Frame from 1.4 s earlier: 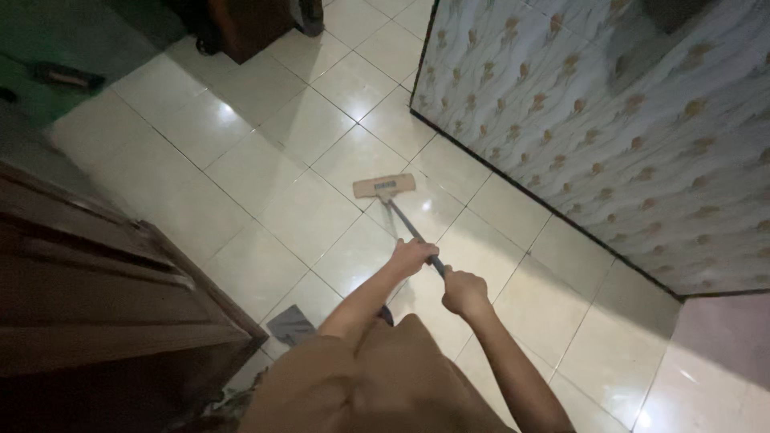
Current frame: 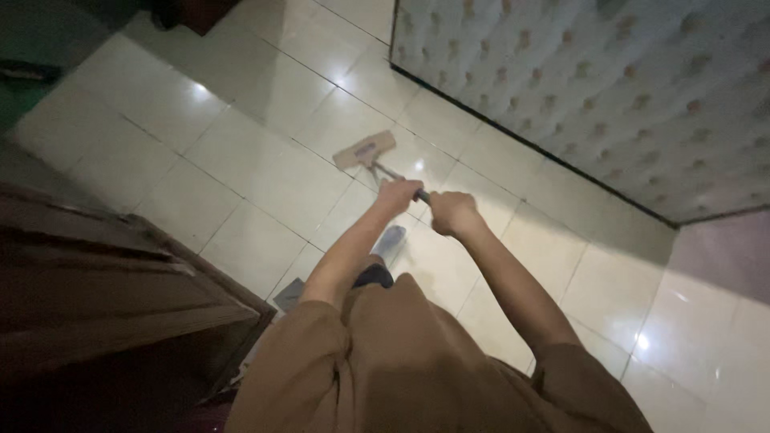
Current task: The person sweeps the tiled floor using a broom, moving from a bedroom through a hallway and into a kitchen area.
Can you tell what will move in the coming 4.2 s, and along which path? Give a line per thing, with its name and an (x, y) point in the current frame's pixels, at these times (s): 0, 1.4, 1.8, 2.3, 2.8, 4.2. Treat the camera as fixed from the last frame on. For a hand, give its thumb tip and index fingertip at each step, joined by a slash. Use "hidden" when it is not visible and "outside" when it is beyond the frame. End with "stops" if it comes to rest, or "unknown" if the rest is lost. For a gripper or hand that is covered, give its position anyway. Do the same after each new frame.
broom with beige head and dark blue handle: (387, 172) (389, 180) (388, 182) (385, 189) (340, 200) (292, 171)
left hand: (408, 195)/(416, 197) (419, 213)/(427, 215) (421, 219)/(428, 219) (417, 231)/(424, 230) (391, 235)/(392, 231) (340, 199)/(345, 193)
right hand: (442, 216)/(438, 205) (462, 239)/(454, 223) (466, 251)/(450, 226) (460, 264)/(444, 235) (435, 256)/(415, 237) (367, 215)/(366, 198)

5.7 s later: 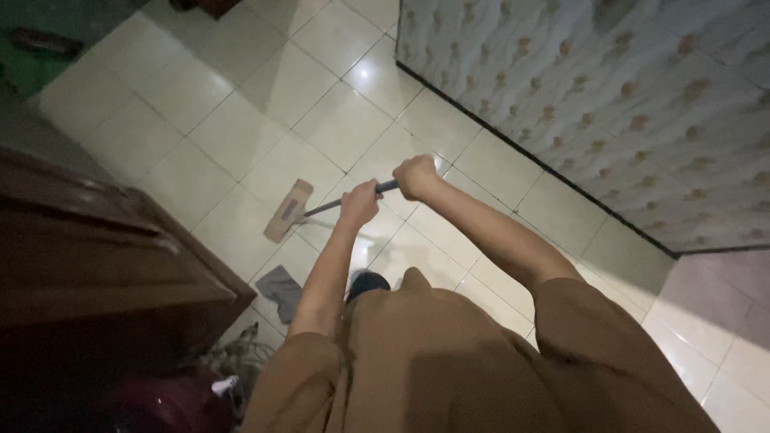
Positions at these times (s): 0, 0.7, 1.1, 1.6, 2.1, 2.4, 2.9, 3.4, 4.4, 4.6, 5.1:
broom with beige head and dark blue handle: (325, 207) (302, 177) (283, 182) (347, 178) (297, 197) (285, 206) (357, 185) (305, 200) (340, 197) (337, 198) (272, 229)
left hand: (377, 194)/(377, 191) (359, 193)/(358, 190) (333, 209)/(338, 209) (383, 219)/(387, 221) (351, 225)/(354, 226) (342, 238)/(343, 238) (388, 225)/(394, 221) (353, 240)/(356, 237) (374, 235)/(381, 237) (383, 234)/(387, 234) (332, 249)/(335, 248)
right hand: (413, 186)/(407, 183) (392, 201)/(386, 198) (366, 219)/(363, 211) (412, 251)/(407, 242) (388, 244)/(381, 239) (377, 256)/(373, 244) (404, 256)/(404, 245) (381, 271)/(373, 253) (406, 263)/(400, 256) (416, 262)/(406, 254) (372, 266)/(361, 259)

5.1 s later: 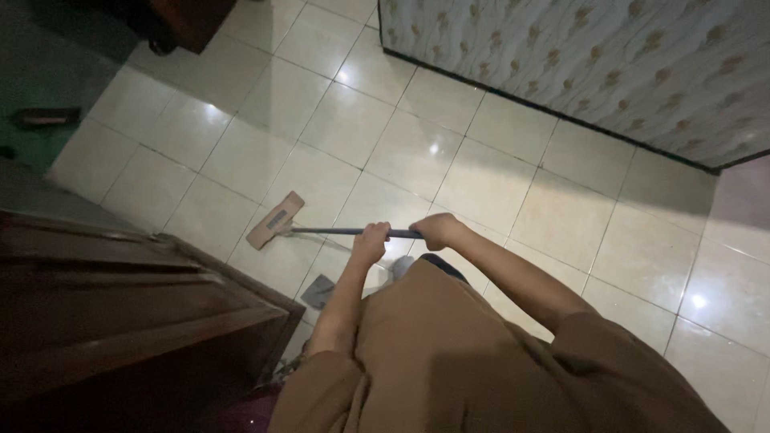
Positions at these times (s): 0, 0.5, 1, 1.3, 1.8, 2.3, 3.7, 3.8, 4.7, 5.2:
broom with beige head and dark blue handle: (322, 230) (367, 190) (361, 177) (338, 189) (328, 226) (404, 170) (378, 189) (387, 181) (348, 187) (394, 169)
left hand: (383, 237)/(386, 235) (403, 200)/(410, 199) (410, 212)/(409, 200) (390, 211)/(388, 201) (389, 229)/(384, 224) (426, 204)/(441, 191) (425, 205)/(421, 200) (430, 201)/(428, 197) (400, 214)/(399, 206) (436, 192)/(441, 195)
right hand: (432, 242)/(418, 238) (447, 211)/(441, 205) (439, 227)/(432, 217) (426, 215)/(414, 209) (425, 224)/(416, 220) (449, 231)/(449, 220) (451, 220)/(450, 210) (454, 219)/(455, 211) (438, 228)/(419, 217) (478, 214)/(469, 202)

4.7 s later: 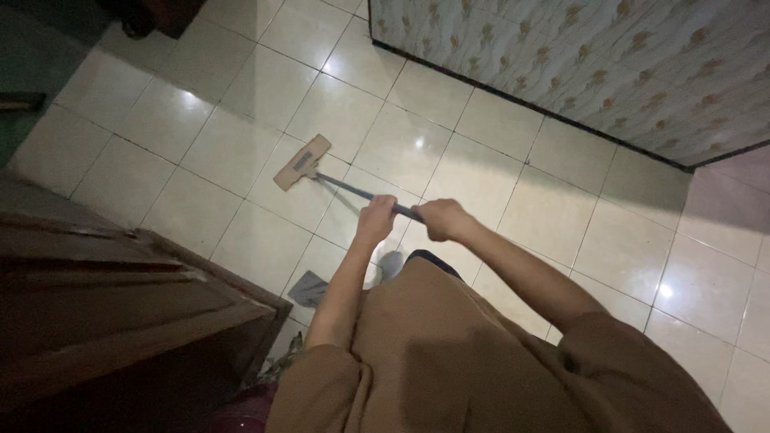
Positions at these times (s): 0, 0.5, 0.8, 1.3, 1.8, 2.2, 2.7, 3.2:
broom with beige head and dark blue handle: (342, 184) (389, 166) (384, 142) (311, 149) (325, 143) (381, 79) (315, 96) (251, 109)
left hand: (394, 212)/(393, 203) (431, 190)/(436, 192) (431, 176)/(434, 176) (360, 173)/(362, 164) (383, 139)/(382, 130) (422, 91)/(430, 87) (368, 114)/(374, 105) (315, 122)/(314, 116)
right hand: (435, 226)/(415, 215) (475, 213)/(466, 200) (474, 197)/(457, 185) (397, 178)/(382, 172) (421, 127)/(413, 121) (461, 78)/(454, 71) (407, 107)/(401, 101) (338, 117)/(332, 112)

